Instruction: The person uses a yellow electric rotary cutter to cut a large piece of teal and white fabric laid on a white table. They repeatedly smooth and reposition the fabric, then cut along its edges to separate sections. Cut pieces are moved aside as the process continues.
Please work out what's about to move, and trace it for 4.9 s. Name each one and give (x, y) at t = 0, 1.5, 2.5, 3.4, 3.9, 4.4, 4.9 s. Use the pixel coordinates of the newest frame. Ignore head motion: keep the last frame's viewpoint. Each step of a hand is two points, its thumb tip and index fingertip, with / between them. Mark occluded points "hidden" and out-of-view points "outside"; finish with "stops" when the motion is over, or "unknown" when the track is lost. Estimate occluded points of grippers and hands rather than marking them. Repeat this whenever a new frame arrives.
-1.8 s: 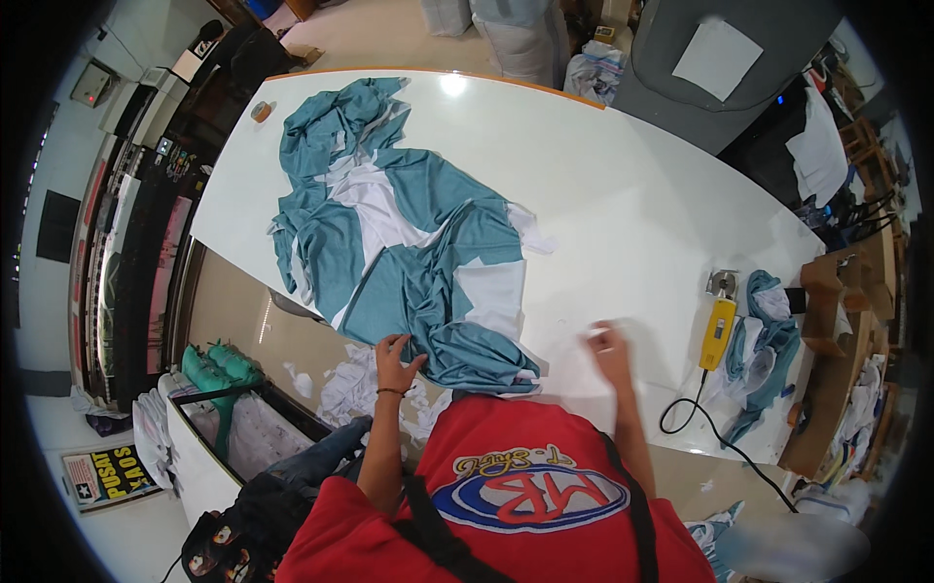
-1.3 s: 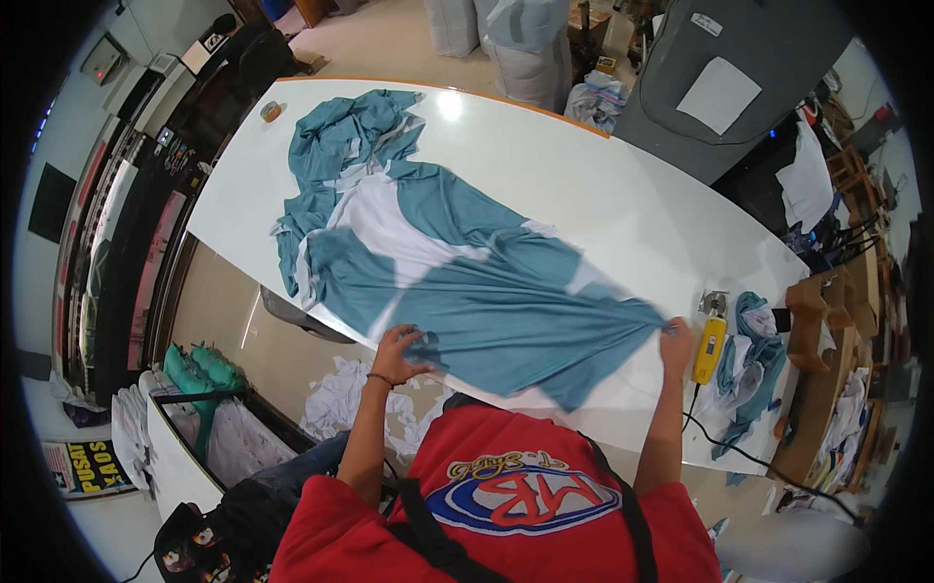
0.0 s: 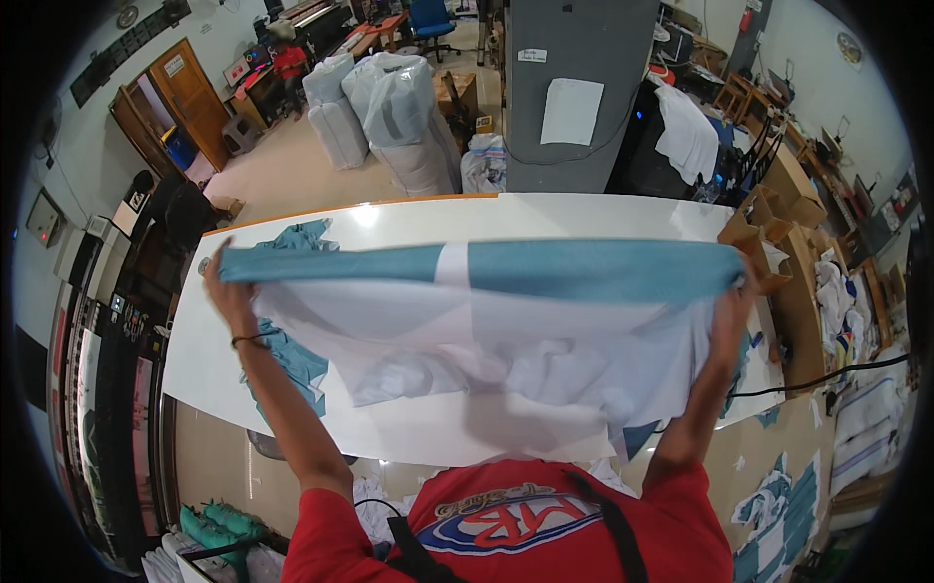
yellow electric rotary cutter: (661, 327) (661, 327) (634, 365) (617, 431) (599, 451) (539, 489) (541, 484)
large teal and white fabric: (482, 313) (479, 308) (470, 321) (471, 330) stops
left hand: (238, 255)/(234, 237) (335, 431)/(332, 418) (393, 436)/(371, 420) (397, 436)/(368, 413) (395, 441)/(363, 417) (379, 443)/(362, 415) (379, 442)/(362, 415)
right hand: (723, 269)/(722, 248) (640, 347)/(633, 328) (622, 381)/(634, 367) (606, 454)/(626, 428) (583, 478)/(603, 455) (533, 511)/(560, 487) (533, 503)/(559, 487)

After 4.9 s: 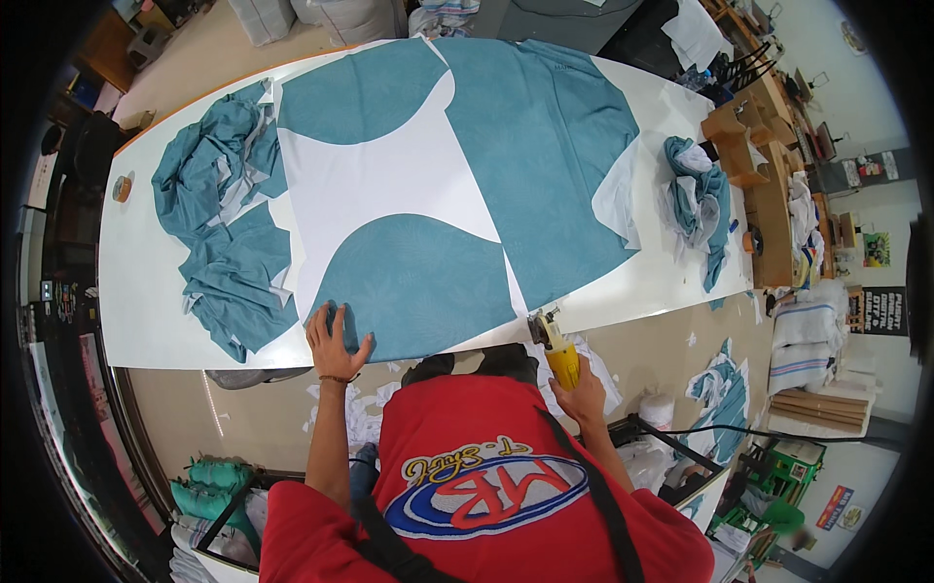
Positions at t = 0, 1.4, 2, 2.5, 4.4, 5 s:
yellow electric rotary cutter: (560, 357) (545, 305) (527, 254) (503, 191) (605, 248) (595, 276)
left hand: (366, 336)/(341, 308) (364, 335)/(335, 308) (362, 333)/(330, 309) (362, 332)/(329, 310) (420, 345)/(392, 317) (392, 283)/(344, 249)
right hand: (552, 379)/(575, 358) (539, 326)/(563, 314) (525, 278)/(548, 261) (502, 216)/(525, 201) (601, 264)/(599, 257) (589, 292)/(593, 283)

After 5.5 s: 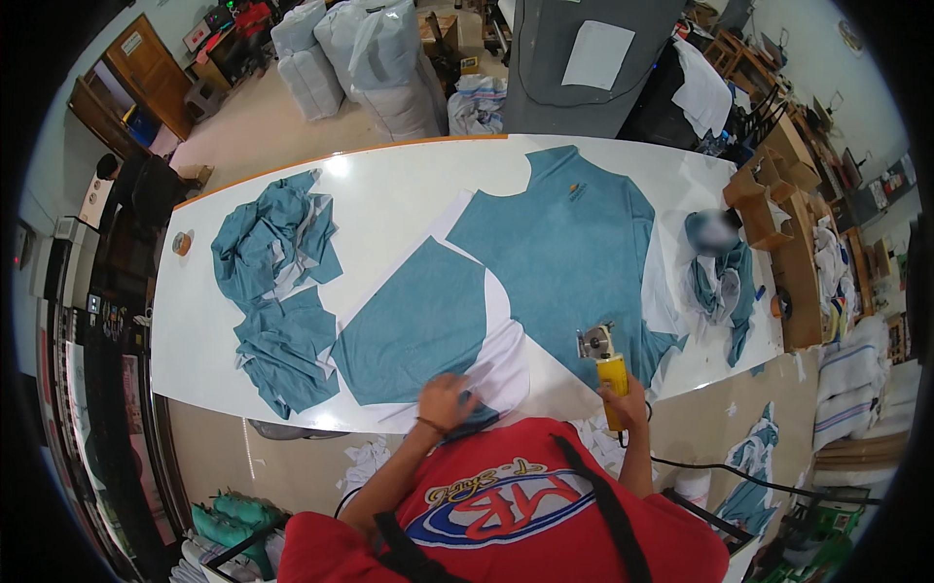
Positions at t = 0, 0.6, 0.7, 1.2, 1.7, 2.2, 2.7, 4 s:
yellow electric rotary cutter: (610, 372) (546, 385) (544, 383) (519, 360) (513, 351) (518, 339) (521, 309) (459, 230)
left hand: (472, 400)/(461, 375) (446, 381)/(439, 375) (444, 381)/(438, 376) (442, 383)/(434, 378) (443, 384)/(435, 378) (444, 383)/(435, 378) (440, 386)/(432, 380) (441, 392)/(431, 386)
right hand: (602, 392)/(610, 380) (550, 408)/(572, 393) (548, 406)/(570, 392) (530, 381)/(555, 365) (525, 368)/(551, 356) (531, 359)/(557, 342) (537, 334)/(557, 313) (497, 265)/(498, 233)

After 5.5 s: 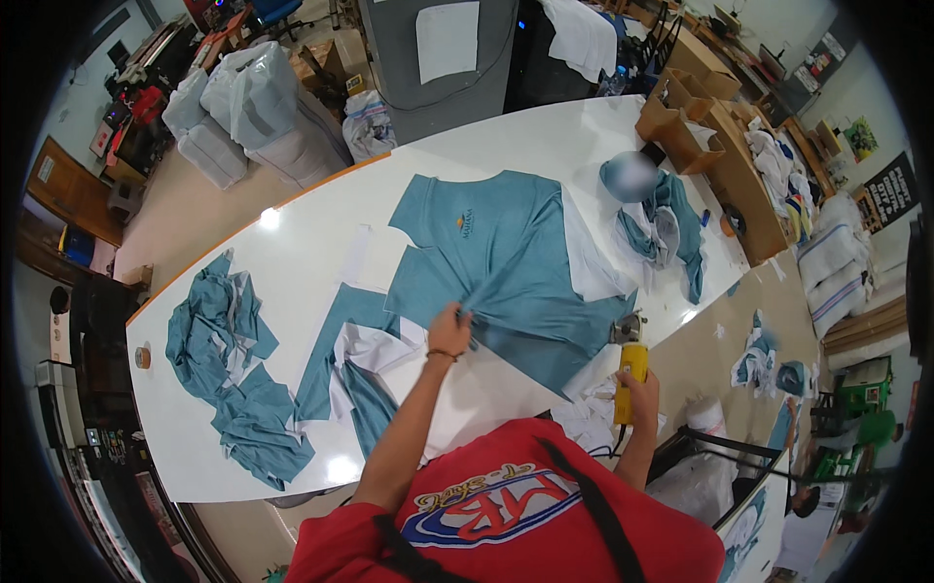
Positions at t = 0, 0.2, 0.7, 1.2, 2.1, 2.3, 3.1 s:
yellow electric rotary cutter: (632, 364) (618, 350) (558, 319) (558, 256) (559, 247) stops
large teal and white fabric: (358, 357) (358, 357) (358, 357) (358, 357) (349, 366) (347, 379) (433, 340)
teal shirt panel: (511, 277) (480, 281) (243, 357) (157, 344) (187, 368) stops
left hand: (471, 314)/(460, 311) (415, 295)/(417, 296) (212, 325)/(215, 305) (81, 321)/(85, 316) (399, 389)/(390, 378) (379, 414)/(374, 403) (360, 323)/(362, 297)
right hand: (621, 374)/(626, 370) (613, 359)/(620, 358) (579, 306)/(582, 309) (580, 254)/(587, 253) (410, 366)/(385, 328) (421, 367)/(397, 356) (483, 305)/(448, 296)

